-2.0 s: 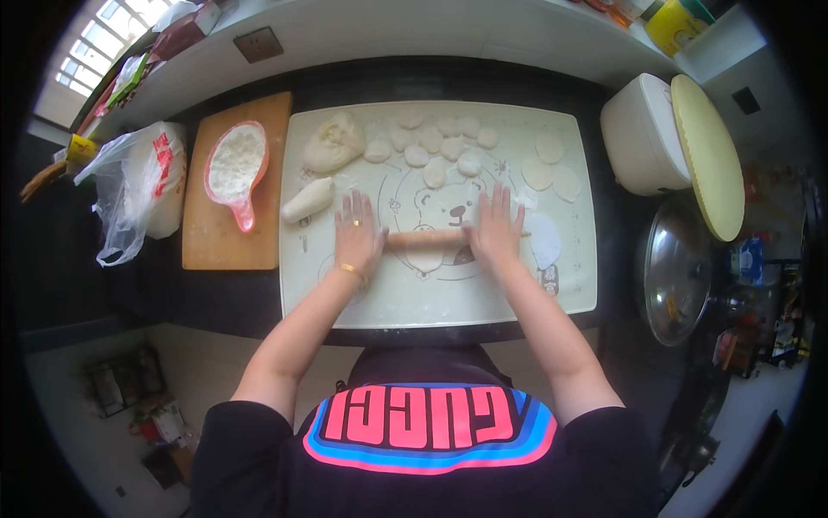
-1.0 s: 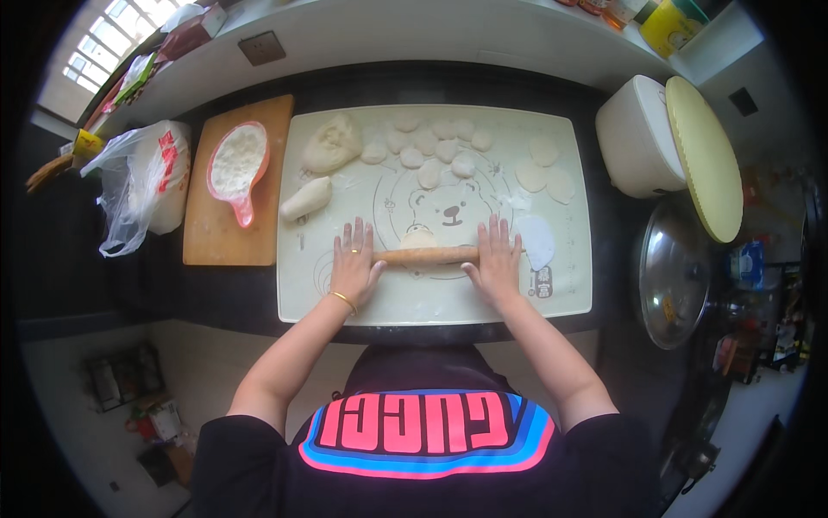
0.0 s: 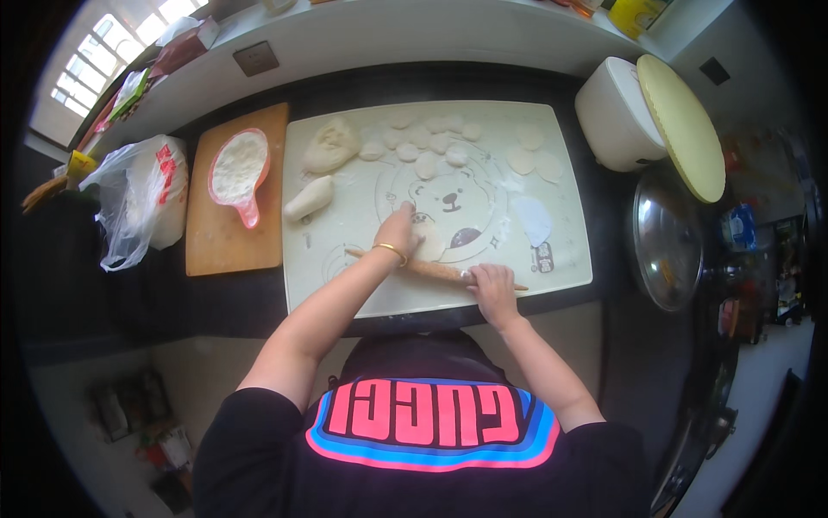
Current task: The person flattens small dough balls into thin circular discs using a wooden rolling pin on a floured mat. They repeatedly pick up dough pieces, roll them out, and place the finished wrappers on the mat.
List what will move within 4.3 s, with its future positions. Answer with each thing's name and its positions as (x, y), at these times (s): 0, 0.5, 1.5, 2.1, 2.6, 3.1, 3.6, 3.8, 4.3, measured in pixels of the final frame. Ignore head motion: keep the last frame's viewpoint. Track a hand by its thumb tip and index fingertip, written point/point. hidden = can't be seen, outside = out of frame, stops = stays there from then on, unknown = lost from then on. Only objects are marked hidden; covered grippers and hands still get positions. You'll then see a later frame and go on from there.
wooden rolling pin: (436, 271) (443, 240) (451, 286) (433, 233) (448, 286) (451, 285) (450, 285) (452, 283) (462, 285)
small dough disc: (428, 241) (427, 251) (431, 255) (426, 249) (429, 252) (431, 232) (437, 227) (450, 234) (534, 187)
left hand: (421, 239)/(411, 216) (407, 218)/(394, 184) (424, 244)/(417, 241) (394, 222)/(369, 198) (426, 253)/(416, 230) (423, 230)/(428, 222) (440, 234)/(442, 219) (451, 220)/(456, 221) (510, 172)/(504, 165)
right hand: (471, 288)/(472, 270) (475, 245)/(489, 220) (491, 289)/(489, 274) (451, 219)/(458, 191) (479, 278)/(472, 268) (484, 287)/(481, 270) stops

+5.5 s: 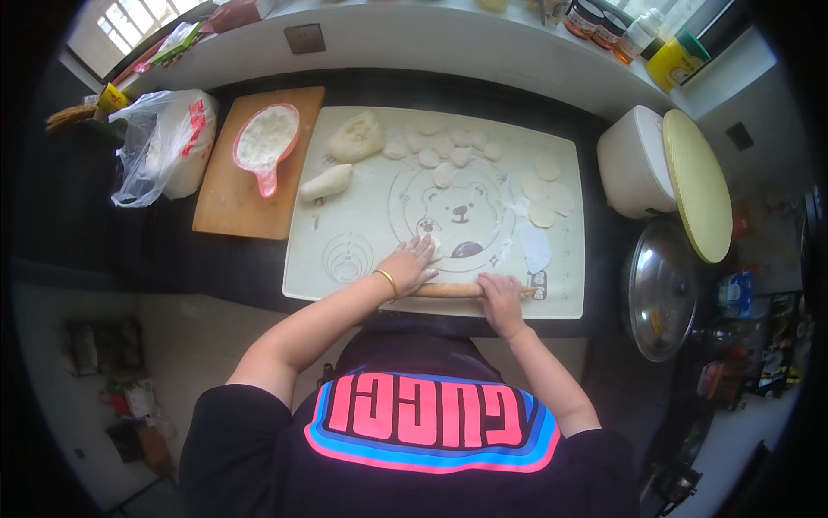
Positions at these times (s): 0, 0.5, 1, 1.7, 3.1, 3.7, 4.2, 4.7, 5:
wooden rolling pin: (452, 290) (432, 266) (429, 265) (433, 276) (430, 253) (429, 256) (437, 251) (432, 293) (428, 287)
small dough disc: (428, 246) (425, 251) (425, 251) (428, 256) (418, 261) stops
right hand: (479, 301)/(479, 281) (456, 281)/(458, 255) (448, 260)/(468, 221) (458, 292)/(463, 273) (445, 267)/(458, 249) (451, 260)/(468, 237) (447, 270)/(463, 248) (456, 314)/(464, 297) (455, 307)/(461, 290)

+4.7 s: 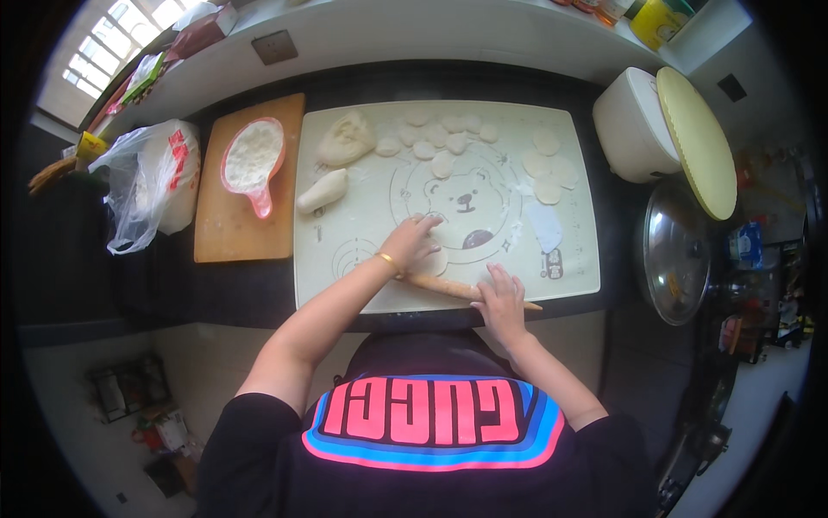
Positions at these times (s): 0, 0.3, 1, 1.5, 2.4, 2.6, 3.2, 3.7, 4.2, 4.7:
wooden rolling pin: (448, 286) (443, 281) (438, 285) (442, 279) (432, 259) (434, 276) (431, 284) (427, 287) (453, 290) (468, 285)
small dough disc: (431, 262) (427, 263) (426, 262) (426, 262) (426, 262) (426, 262) (426, 262) (426, 262) (424, 264) (503, 209)
left hand: (432, 253)/(435, 227) (410, 261)/(407, 239) (402, 278)/(400, 240) (404, 265)/(403, 231) (396, 233)/(384, 202) (400, 250)/(394, 222) (388, 267)/(377, 239) (384, 266)/(378, 232) (414, 261)/(404, 245) (488, 201)/(487, 197)
right hand: (474, 304)/(480, 286) (472, 297)/(477, 279) (460, 297)/(471, 276) (472, 288)/(474, 274) (459, 261)/(471, 233) (460, 290)/(466, 269) (459, 295)/(464, 279) (454, 305)/(454, 289) (492, 296)/(487, 280) (493, 294)/(492, 275)

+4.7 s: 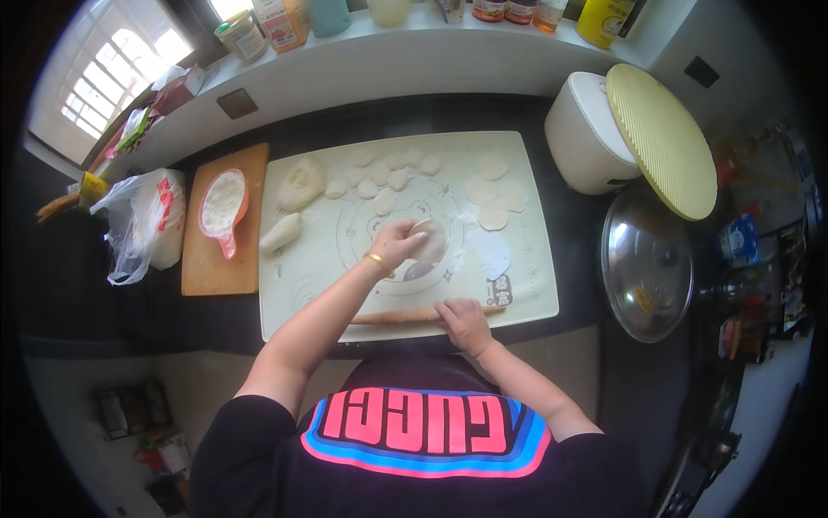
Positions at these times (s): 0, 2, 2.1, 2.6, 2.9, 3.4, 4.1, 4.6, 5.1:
wooden rolling pin: (417, 315) (366, 269) (369, 272) (373, 292) (381, 293) (364, 269) (380, 290) (389, 298) (402, 309)
small dough disc: (428, 241) (474, 214) stops
small dough disc: (384, 202) (384, 202) (384, 202) (384, 202) (367, 280) (370, 286) (368, 287) (359, 284) (361, 292)
left hand: (425, 233)/(428, 229) (342, 278)/(317, 251) (343, 279)/(318, 252) (348, 315)/(323, 293) (363, 278)/(353, 260) (331, 274)/(307, 253) (350, 303)/(331, 273) (378, 275)/(374, 259) (367, 285)/(363, 281)
right hand: (444, 322)/(439, 304) (391, 259)/(388, 223) (391, 257)/(389, 220) (398, 286)/(388, 256) (407, 283)/(399, 272) (383, 247)/(391, 220) (412, 290)/(417, 255) (426, 293)/(418, 284) (440, 317)/(439, 300)

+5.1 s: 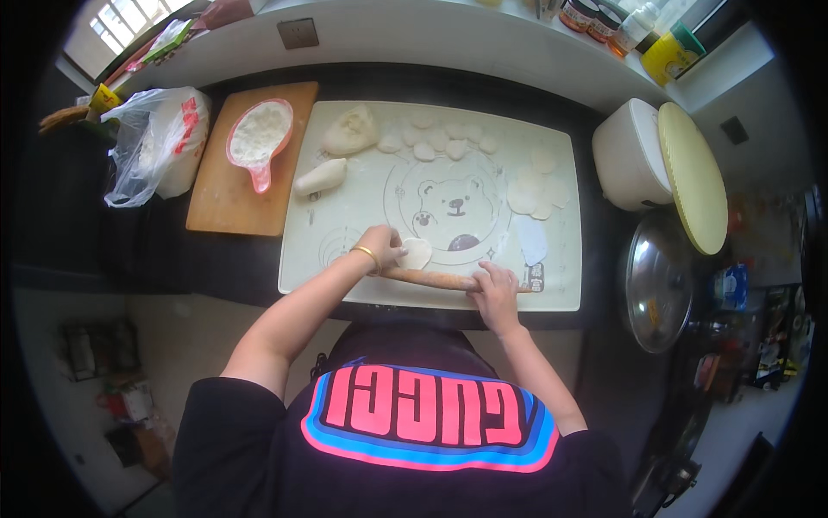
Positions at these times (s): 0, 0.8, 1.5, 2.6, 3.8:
wooden rolling pin: (435, 280) (422, 250) (413, 281) (410, 266) (453, 240)
small dough disc: (414, 254) (401, 266) (401, 266) (401, 266) (417, 269)
left hand: (403, 249)/(397, 245) (410, 244)/(406, 227) (369, 263)/(361, 236) (379, 239)/(372, 207) (395, 268)/(391, 257)
right hand: (471, 294)/(476, 276) (443, 265)/(448, 245) (443, 294)/(446, 275) (428, 268)/(440, 248) (460, 260)/(476, 247)

